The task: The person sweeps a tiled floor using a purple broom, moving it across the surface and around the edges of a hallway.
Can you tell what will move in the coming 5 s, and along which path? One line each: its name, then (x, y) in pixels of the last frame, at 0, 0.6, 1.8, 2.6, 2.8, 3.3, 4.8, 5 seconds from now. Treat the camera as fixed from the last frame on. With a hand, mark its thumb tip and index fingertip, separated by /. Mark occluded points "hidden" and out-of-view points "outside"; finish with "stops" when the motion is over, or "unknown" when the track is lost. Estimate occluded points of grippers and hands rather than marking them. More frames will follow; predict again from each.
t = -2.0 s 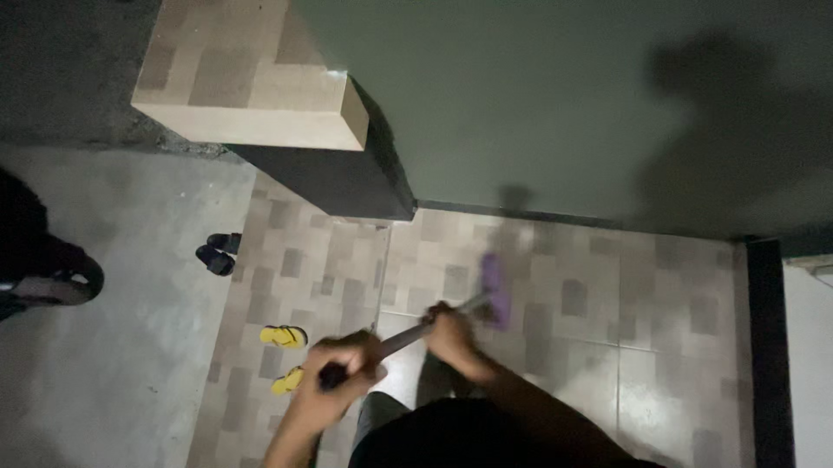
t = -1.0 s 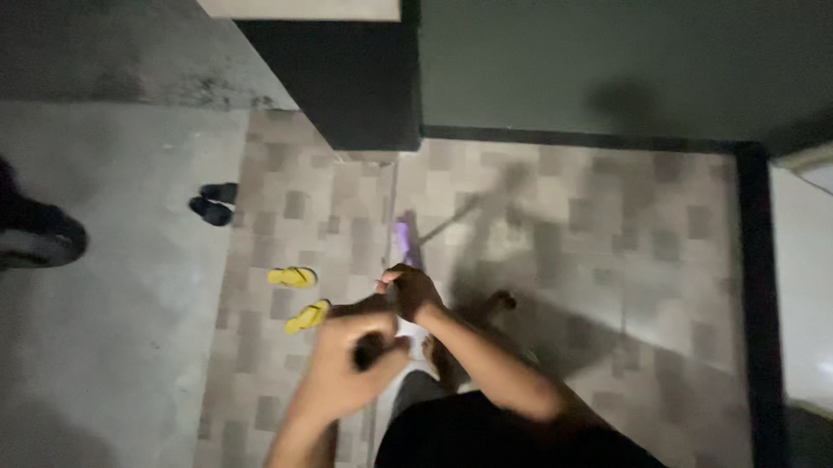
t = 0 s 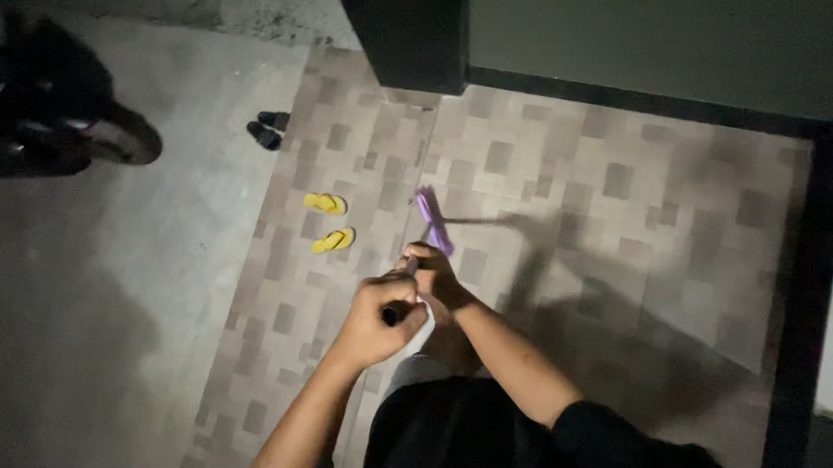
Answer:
purple broom with gray handle: (433, 224) (606, 358) outside outside outside outside outside outside
left hand: (420, 308)/(398, 309) (489, 374)/(468, 378) outside outside outside outside outside outside
right hand: (407, 268)/(407, 263) (535, 344)/(537, 336) outside/(483, 464) outside outside outside outside outside

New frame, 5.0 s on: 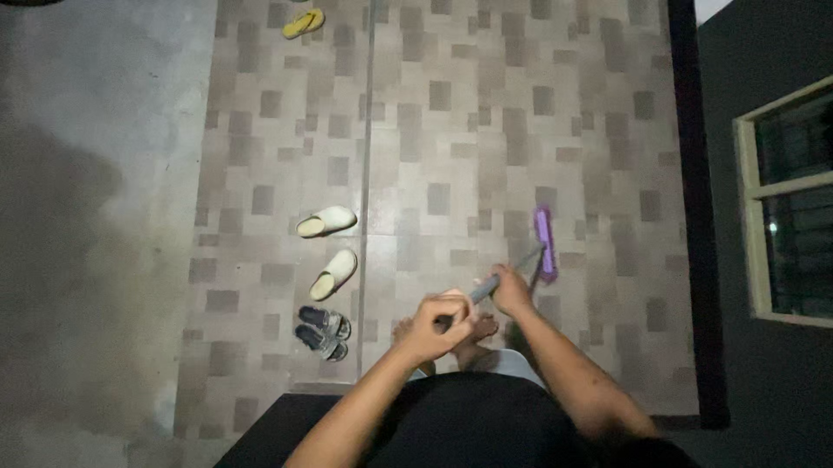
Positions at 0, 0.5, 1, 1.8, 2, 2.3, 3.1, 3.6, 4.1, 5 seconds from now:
purple broom with gray handle: (544, 244) (432, 257) (476, 194) (480, 72) (519, 35) (657, 79) outside outside outside outside
left hand: (472, 321)/(450, 327) (404, 317)/(383, 325) (402, 271)/(371, 284) (548, 107)/(527, 103) (574, 60)/(547, 52) (579, 84)/(562, 78) outside outside outside outside
right hand: (486, 283)/(489, 276) (408, 270)/(401, 275) (428, 241)/(418, 232) (457, 141)/(457, 138) (477, 119)/(474, 112) (562, 140)/(566, 126) (531, 10)/(534, 9) (645, 33)/(644, 25) outside outside

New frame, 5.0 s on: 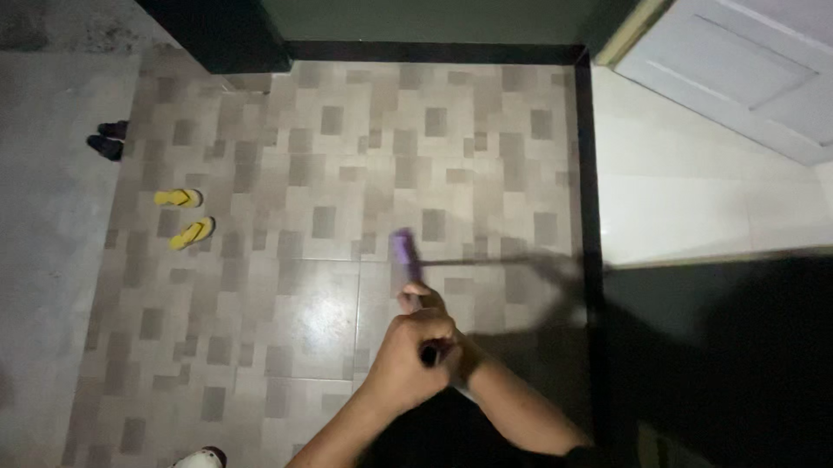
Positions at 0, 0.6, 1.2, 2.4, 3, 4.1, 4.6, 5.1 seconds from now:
purple broom with gray handle: (407, 260) (567, 179) (425, 93) outside outside outside outside outside
left hand: (454, 352)/(443, 352) (480, 220)/(460, 227) (548, 108)/(539, 107) outside outside outside outside outside
right hand: (407, 313)/(405, 309) (500, 225)/(495, 224) (438, 166)/(432, 163) (428, 51)/(435, 57) (419, 30)/(419, 23) (355, 55)/(361, 56) (296, 57)/(294, 53) (319, 79)/(322, 78)

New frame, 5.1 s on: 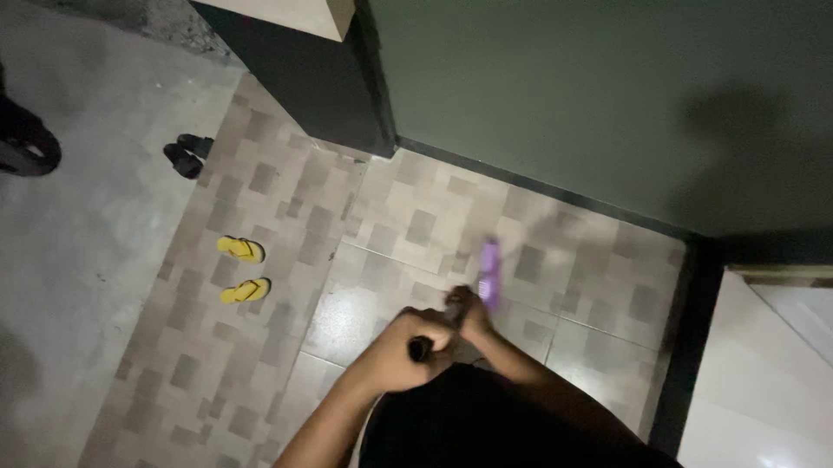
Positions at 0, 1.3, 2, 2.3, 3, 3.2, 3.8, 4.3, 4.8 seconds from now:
purple broom with gray handle: (489, 274) (515, 382) (542, 418) (383, 378) (408, 405) (393, 406) (364, 389) outside (587, 396)
left hand: (443, 359)/(418, 347) outside (427, 454)/(403, 452) outside (304, 452)/(285, 444) (307, 454)/(289, 446) outside outside outside
right hand: (445, 303)/(448, 299) (469, 382)/(466, 376) (461, 370)/(470, 372) (357, 363)/(366, 354) (374, 376)/(387, 373) (366, 381)/(381, 375) (352, 392)/(358, 378) (544, 424)/(562, 412) (508, 407)/(513, 405)

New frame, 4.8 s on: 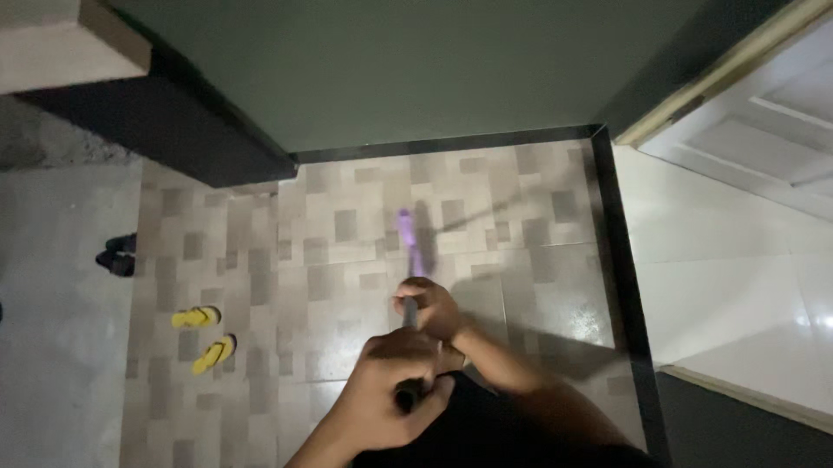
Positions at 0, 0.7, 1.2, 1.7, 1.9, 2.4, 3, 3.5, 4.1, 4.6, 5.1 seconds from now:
purple broom with gray handle: (411, 246) (458, 144) (549, 91) (373, 83) (343, 68) (526, 109) (251, 146) (497, 222) (277, 282) (532, 313) (113, 411)
left hand: (443, 382)/(412, 388) (468, 192)/(442, 196) (453, 124)/(430, 128) (482, 95)/(478, 93) (483, 82)/(469, 86) (425, 152)/(413, 155) (286, 215)/(269, 208) (357, 245)/(351, 250) (370, 415)/(350, 413) (382, 358)/(371, 367) outside
right hand: (397, 305)/(402, 302) (435, 197)/(433, 203) (475, 164)/(484, 160) (400, 153)/(403, 144) (373, 153)/(380, 143) (462, 181)/(466, 172) (289, 220)/(300, 215) (426, 256)/(431, 250) (309, 338)/(322, 330) (448, 327)/(450, 315) (215, 458)/(195, 451)

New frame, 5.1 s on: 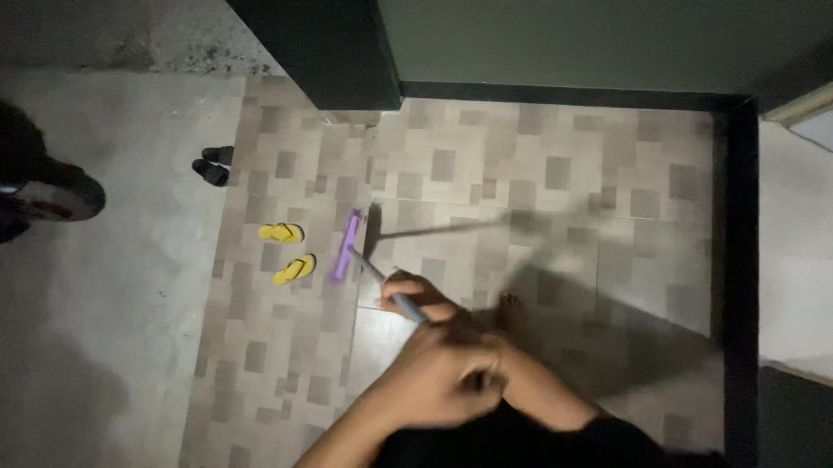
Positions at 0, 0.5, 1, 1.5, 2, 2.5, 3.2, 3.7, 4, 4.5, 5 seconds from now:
purple broom with gray handle: (348, 247) (574, 307) (327, 218) (759, 213) (541, 89) (790, 84) outside (602, 11) outside (695, 25) (471, 14)
left hand: (499, 386)/(478, 380) (431, 314)/(411, 320) (484, 360)/(485, 348) (610, 225)/(600, 228) (772, 154)/(750, 154) (681, 103)/(677, 107) outside (559, 13)/(550, 16) outside (554, 27)/(547, 43) (556, 30)/(553, 21)
right hand: (399, 326)/(388, 313) (485, 306)/(494, 294) (378, 282)/(385, 269) (606, 245)/(609, 246) (532, 175)/(542, 174) (647, 156)/(656, 156) (510, 90)/(515, 86) (532, 84)/(528, 88) (434, 104)/(437, 96) (572, 106)/(580, 112) (477, 96)/(478, 96)

